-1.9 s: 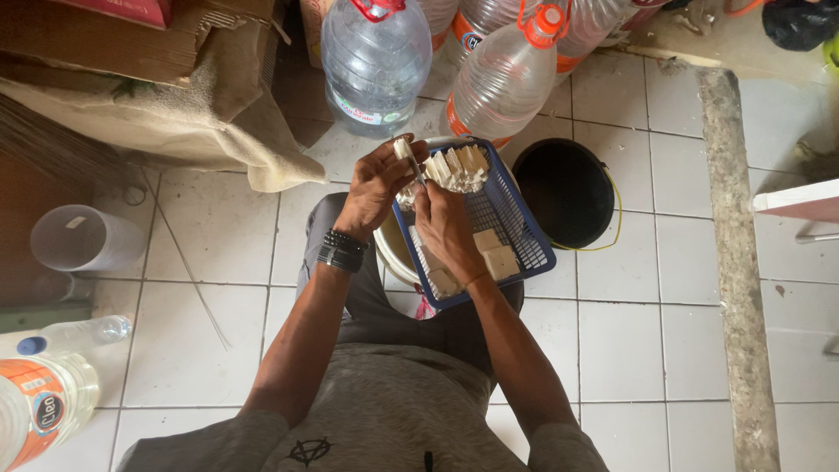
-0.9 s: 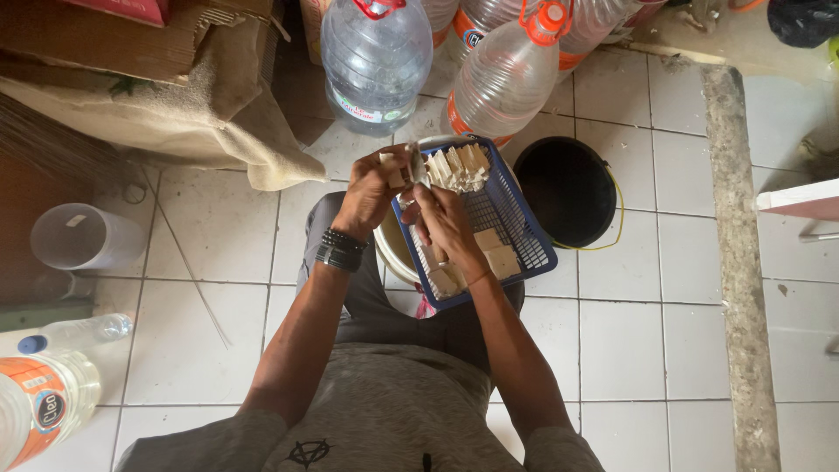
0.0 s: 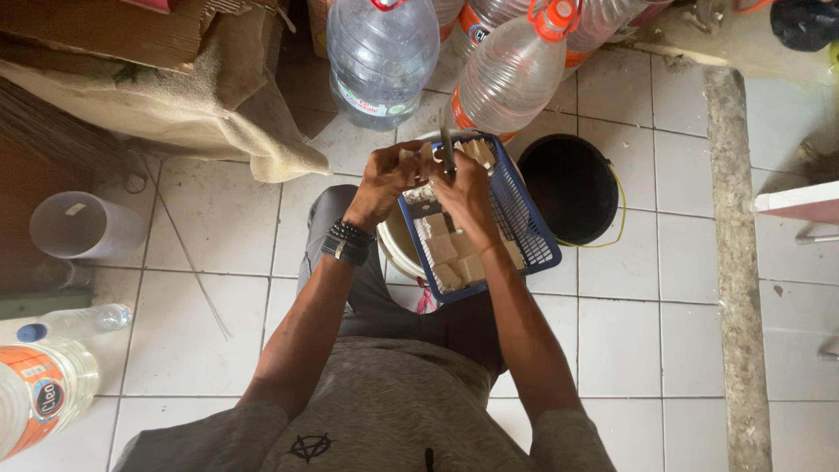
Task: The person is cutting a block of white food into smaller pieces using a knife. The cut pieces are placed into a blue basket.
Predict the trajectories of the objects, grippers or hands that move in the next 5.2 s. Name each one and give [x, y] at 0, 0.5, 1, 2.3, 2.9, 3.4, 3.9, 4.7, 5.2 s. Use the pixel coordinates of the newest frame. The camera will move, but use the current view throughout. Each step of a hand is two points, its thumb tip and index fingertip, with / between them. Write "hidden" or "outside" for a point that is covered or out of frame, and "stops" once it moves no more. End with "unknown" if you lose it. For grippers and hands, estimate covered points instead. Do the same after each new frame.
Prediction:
small kitchen knife: [448, 155] [436, 155] [425, 170] [480, 156] [511, 178] [524, 187] [502, 191] [445, 189] [446, 189]
white tofu block: [408, 160] [390, 154] [409, 150] hidden hidden hidden hidden hidden hidden
white tofu block: [431, 227] [431, 227] [431, 227] [431, 227] [445, 254] [440, 252] [442, 186] [429, 173] [426, 175]
left hand: [417, 158]/[424, 149] [397, 157]/[396, 154] [414, 158]/[411, 141] [444, 195]/[449, 187] [432, 265]/[457, 249] [431, 255]/[445, 249] [445, 189]/[456, 180] [433, 168]/[442, 156] [438, 177]/[447, 166]
right hand: [431, 166]/[434, 166] [414, 167]/[428, 171] [425, 187]/[429, 203] [457, 167]/[470, 163] [488, 189]/[491, 190] [503, 190]/[501, 191] [486, 199]/[482, 190] [442, 211]/[443, 221] [438, 206]/[428, 213]

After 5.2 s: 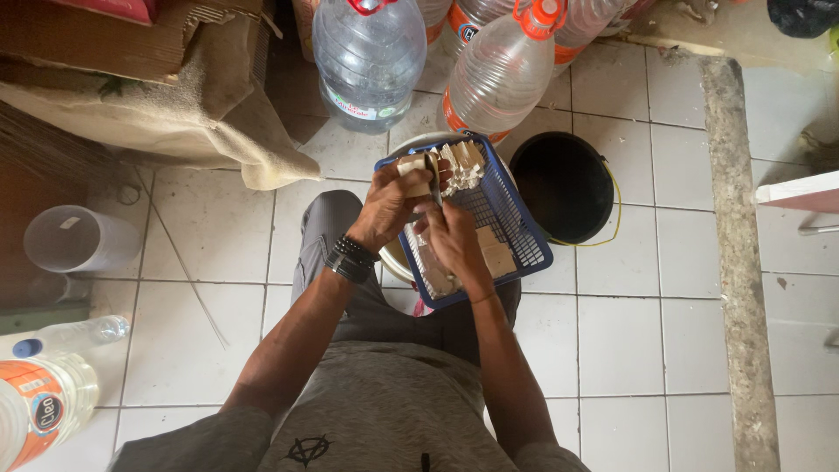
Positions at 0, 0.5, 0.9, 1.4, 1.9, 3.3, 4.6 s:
small kitchen knife: [437, 187] [434, 187] [430, 187] [452, 145] [435, 149] [427, 173] [438, 146]
white tofu block: [414, 174] [408, 174] [405, 174] [416, 156] [384, 150] [393, 158] [392, 153]
left hand: [427, 176]/[436, 164] [423, 174]/[425, 165] [418, 176]/[421, 167] [428, 151]/[433, 156] [394, 143]/[391, 138] [410, 162]/[414, 149] [405, 152]/[400, 146]
right hand: [429, 204]/[419, 212] [431, 207]/[430, 219] [437, 203]/[425, 215] [428, 166]/[429, 160] [417, 167]/[429, 163] [425, 185]/[412, 197] [418, 164]/[434, 166]

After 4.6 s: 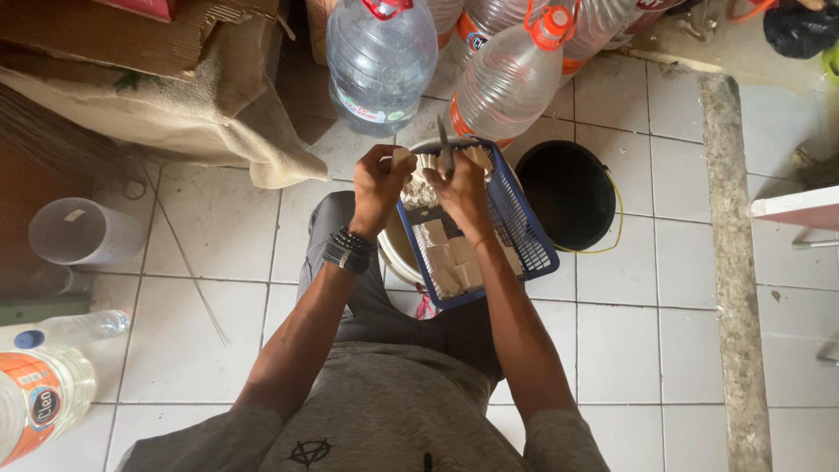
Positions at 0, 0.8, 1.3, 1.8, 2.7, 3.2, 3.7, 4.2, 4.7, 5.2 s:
small kitchen knife: [446, 152] [419, 177] [423, 175] [429, 179] [629, 329] [491, 159] [440, 171] [422, 184] stops
white tofu block: [401, 157] [402, 152] [409, 158] [388, 162] [602, 305] [407, 172] [403, 163] [409, 163] [416, 165] [401, 172]
left hand: [413, 157]/[409, 150] [405, 157]/[413, 143] [412, 164]/[422, 147] [408, 162]/[405, 147] [611, 313]/[613, 301] [408, 169]/[418, 163] [406, 171]/[410, 149] [410, 172]/[417, 150] [419, 174]/[429, 153] [418, 174]/[423, 162]
right hand: [426, 169]/[441, 171] [416, 192]/[423, 209] [418, 195]/[422, 207] [424, 194]/[420, 206] [595, 317]/[601, 314] [465, 172]/[469, 172] [438, 188]/[432, 192] [419, 202]/[426, 218] [423, 202]/[425, 211] [428, 200]/[411, 212]

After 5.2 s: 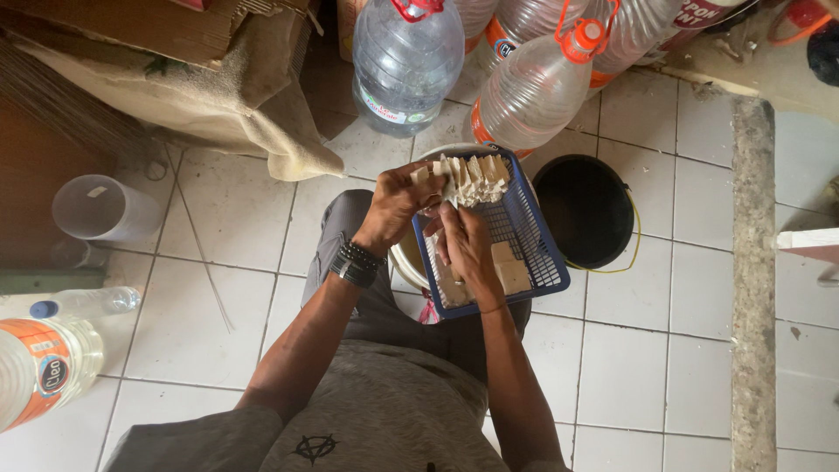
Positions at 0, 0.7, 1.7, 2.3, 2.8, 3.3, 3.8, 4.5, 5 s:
small kitchen knife: [447, 193] [461, 188] [450, 180] [432, 186] [451, 159] [508, 173] [533, 196] [533, 199] [527, 202]
white tofu block: [422, 177] [420, 178] [407, 164] [417, 164] hidden hidden hidden hidden hidden
white tofu block: [443, 242] [443, 242] [443, 242] [443, 242] [443, 242] hidden hidden [459, 233] [456, 194]
left hand: [440, 181]/[445, 168] [432, 180]/[437, 170] [410, 167]/[402, 148] [419, 174]/[423, 154] [426, 165]/[408, 149] [462, 233]/[457, 233] [449, 237]/[446, 236] [446, 232]/[450, 223] [453, 184]/[465, 174]
right hand: [447, 207]/[429, 217] [456, 203]/[448, 211] [441, 195]/[445, 206] [429, 209]/[424, 221] [427, 170]/[430, 166] [486, 183]/[495, 185] [508, 204]/[510, 206] [509, 206]/[507, 211] [503, 212]/[501, 206]

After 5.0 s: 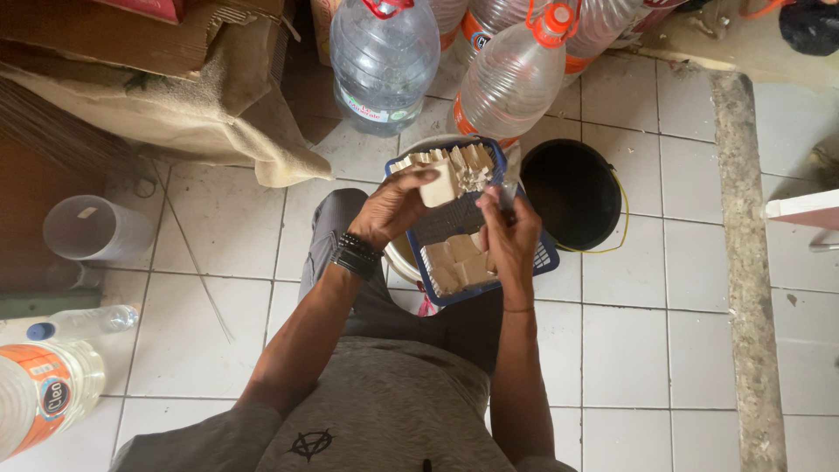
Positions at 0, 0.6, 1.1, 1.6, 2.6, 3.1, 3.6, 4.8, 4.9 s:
small kitchen knife: [509, 186] [442, 191] [439, 186] [443, 186] [463, 153] [452, 150] [428, 173] stops
white tofu block: [437, 184] [421, 178] [416, 176] [411, 178] [421, 159] [393, 159] [405, 158] [397, 163] [397, 161]
left hand: [433, 174]/[446, 164] [419, 170]/[432, 154] [427, 175]/[439, 156] [426, 174]/[430, 165] [439, 161]/[435, 143] [400, 145]/[401, 143] [415, 158]/[423, 136] [420, 165]/[420, 152] [419, 164]/[420, 153]
right hand: [485, 198]/[483, 193] [440, 209]/[445, 228] [437, 213]/[441, 222] [441, 204]/[427, 214] [438, 171]/[440, 169] [432, 171]/[443, 173] [425, 191]/[431, 210] [426, 193]/[418, 204] [430, 199]/[418, 210]

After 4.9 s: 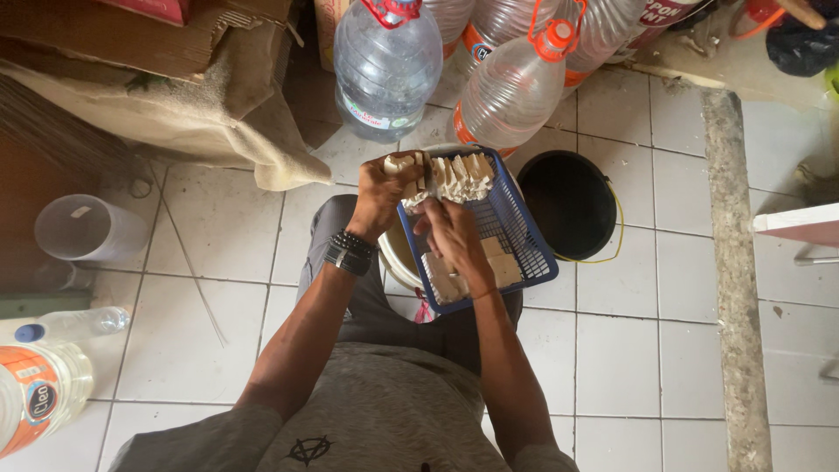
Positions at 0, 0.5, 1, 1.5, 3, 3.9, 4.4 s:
small kitchen knife: [431, 185] [473, 157] [466, 167] [429, 180] [472, 167] [438, 179] [431, 185]
white tofu block: [400, 167] [434, 163] [406, 169] [411, 163] [430, 166] [412, 162] [413, 162]
left hand: [421, 170]/[421, 159] [454, 166]/[444, 153] [410, 157]/[416, 154] [417, 168]/[425, 147] [449, 169]/[447, 163] [417, 162]/[423, 148] [417, 172]/[427, 150]
right hand: [431, 204]/[418, 215] [450, 174]/[450, 175] [451, 177]/[455, 177] [427, 198]/[434, 219] [456, 179]/[452, 188] [438, 198]/[438, 214] [428, 203]/[429, 216]

